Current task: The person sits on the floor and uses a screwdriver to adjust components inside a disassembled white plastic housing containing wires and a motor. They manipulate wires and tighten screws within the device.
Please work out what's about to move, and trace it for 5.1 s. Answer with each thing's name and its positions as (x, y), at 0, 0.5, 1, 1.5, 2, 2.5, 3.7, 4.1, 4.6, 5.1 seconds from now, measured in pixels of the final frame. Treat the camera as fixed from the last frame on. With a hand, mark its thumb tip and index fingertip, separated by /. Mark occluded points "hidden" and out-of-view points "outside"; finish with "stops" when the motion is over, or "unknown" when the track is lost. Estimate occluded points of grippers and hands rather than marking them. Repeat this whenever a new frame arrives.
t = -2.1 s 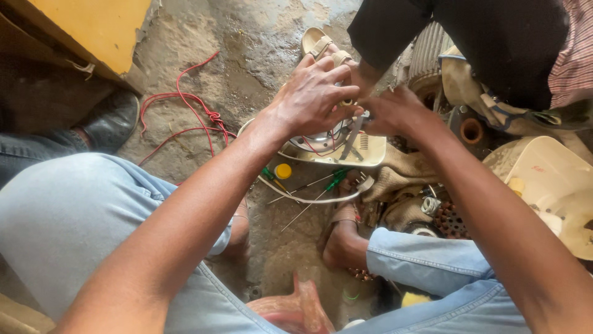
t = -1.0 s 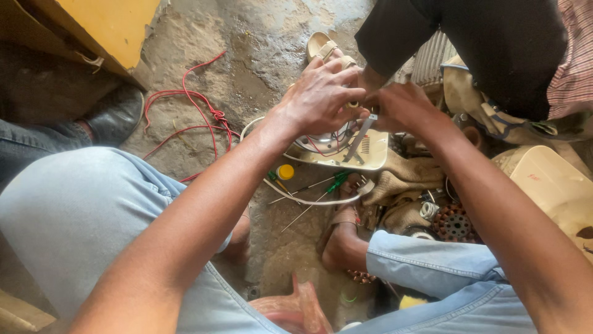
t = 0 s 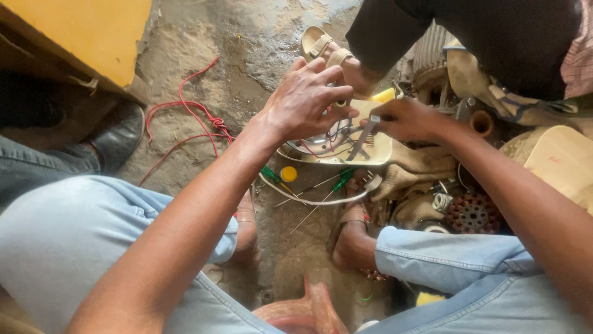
metal wrench: (367, 131) (354, 112) (354, 150) (362, 125) (363, 112) (373, 148) (364, 111) (367, 111) (364, 145) (374, 123)
cream plastic housing with motor: (338, 137) (360, 136) (356, 130) (363, 134) (366, 134) (363, 134) (370, 133) (370, 133) (364, 137) (373, 137)
left hand: (353, 116)/(346, 98) (364, 123)/(356, 109) (361, 122)/(348, 111) (363, 122)/(349, 110) (365, 122)/(351, 109) (364, 121)/(350, 109) (369, 124)/(354, 113) stops
right hand: (366, 128)/(373, 131) (357, 120)/(360, 108) (361, 163)/(366, 173) (371, 124)/(366, 121) (361, 120)/(367, 98) (374, 158)/(373, 168) (368, 107)/(371, 90) (370, 108)/(380, 89) (366, 171)/(370, 177) (385, 116)/(378, 118)

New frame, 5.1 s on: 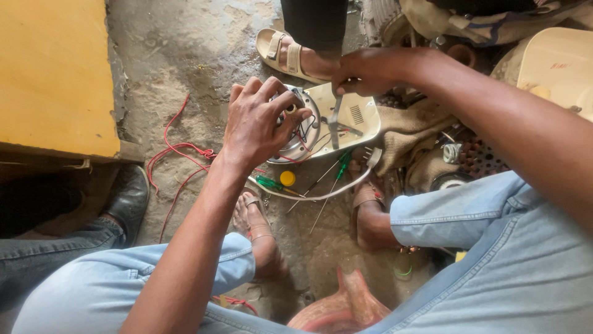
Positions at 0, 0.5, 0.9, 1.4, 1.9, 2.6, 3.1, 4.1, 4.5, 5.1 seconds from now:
metal wrench: (338, 103) (318, 101) (317, 97) (310, 99) (327, 147) (324, 91) (308, 93) (336, 106) (312, 95) (318, 98)
cream plastic housing with motor: (323, 123) (317, 123) (315, 125) (314, 123) (309, 127) (312, 118) (305, 120) (313, 124) stops
left hand: (309, 114)/(294, 109) (308, 114)/(293, 107) (308, 115)/(291, 108) (307, 115)/(293, 108) (299, 101)/(284, 95) (303, 110)/(287, 105) stops
right hand: (345, 93)/(341, 96) (313, 93)/(313, 89) (311, 92)/(307, 70) (306, 91)/(290, 66) (335, 158)/(346, 171) (325, 77)/(328, 72) (301, 84)/(296, 80) (345, 102)/(344, 104) (315, 83)/(310, 78) (325, 85)/(320, 82)

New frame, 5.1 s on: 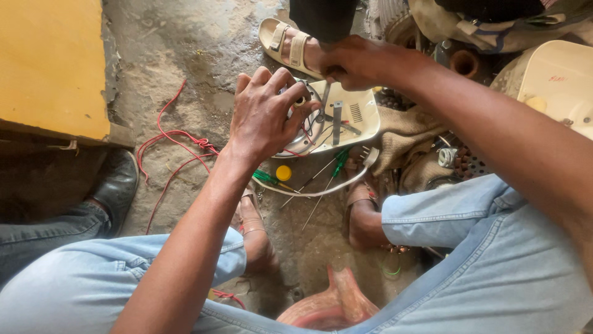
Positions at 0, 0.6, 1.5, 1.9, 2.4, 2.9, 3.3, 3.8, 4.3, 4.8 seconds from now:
metal wrench: (326, 94) (329, 146) (384, 99) (401, 94) (364, 149) (345, 142) (334, 137) (324, 153) (336, 144) (333, 133)
cream plastic housing with motor: (323, 118) (322, 127) (320, 129) (324, 131) (315, 120) (315, 121) (314, 118) (313, 120) stops
left hand: (317, 107)/(301, 101) (316, 110)/(299, 103) (288, 82)/(281, 75) (290, 145)/(297, 105) (306, 101)/(295, 57) (310, 92)/(299, 101) (332, 93)/(332, 75) (318, 69)/(314, 64) (302, 74)/(289, 57) (310, 75)/(298, 48)
right hand: (335, 80)/(329, 77) (330, 164)/(333, 169) (388, 119)/(388, 116) (404, 117)/(399, 119) (382, 167)/(372, 155) (344, 146)/(355, 147) (334, 138)/(345, 131) (326, 159)/(322, 164) (339, 151)/(331, 166) (337, 131)/(357, 149)

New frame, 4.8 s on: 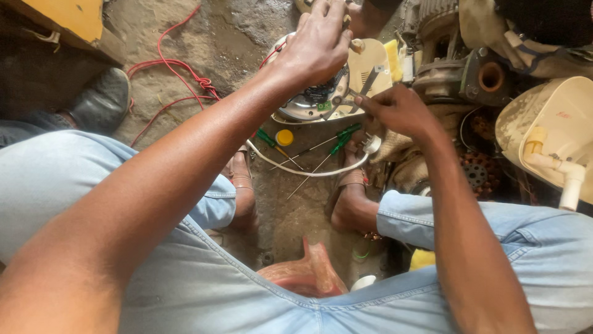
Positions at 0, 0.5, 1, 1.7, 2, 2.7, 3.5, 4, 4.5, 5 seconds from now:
metal wrench: (351, 103) (350, 100) (301, 115) (353, 103) (354, 103) (311, 117) (323, 115) (294, 128) (317, 133) (310, 115)
cream plastic housing with motor: (331, 83) (332, 83) (343, 78) (342, 86) (341, 81) (342, 73) (333, 78) (331, 76) (325, 78) (326, 80)
left hand: (347, 34)/(342, 1) (352, 33)/(348, 14) (346, 28)/(341, 28) (346, 30)/(340, 12) (347, 31)/(342, 25) (343, 27)/(334, 14) (332, 24)/(321, 7) (328, 21)/(318, 6) (321, 23)/outside (335, 31)/outside
right hand: (357, 101)/(369, 125) (356, 96)/(366, 110) (320, 101)/(307, 102) (359, 101)/(356, 114) (357, 107)/(357, 113) (326, 109)/(320, 108) (321, 123)/(319, 122) (298, 122)/(285, 126) (318, 141)/(309, 155) (312, 119)/(315, 120)

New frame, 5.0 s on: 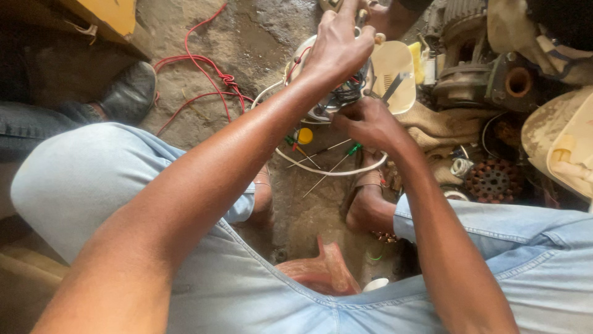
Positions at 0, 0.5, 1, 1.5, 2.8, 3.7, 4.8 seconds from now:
metal wrench: (334, 115) (334, 117) (324, 125) (266, 104) (346, 113) (329, 131) (417, 15)
cream plastic housing with motor: (351, 81) (355, 77) (352, 79) (347, 78) (353, 76) (354, 78) (379, 84)
left hand: (365, 32)/outside (370, 26)/(362, 21) (361, 25)/(354, 23) (367, 33)/(363, 27) (387, 33)/(379, 17) (380, 31)/(374, 29) (402, 18)/outside
right hand: (336, 120)/(337, 120) (342, 123)/(337, 119) (324, 126)/(316, 142) (267, 102)/(252, 104) (344, 122)/(351, 127) (325, 138)/(315, 148) (414, 28)/(400, 16)

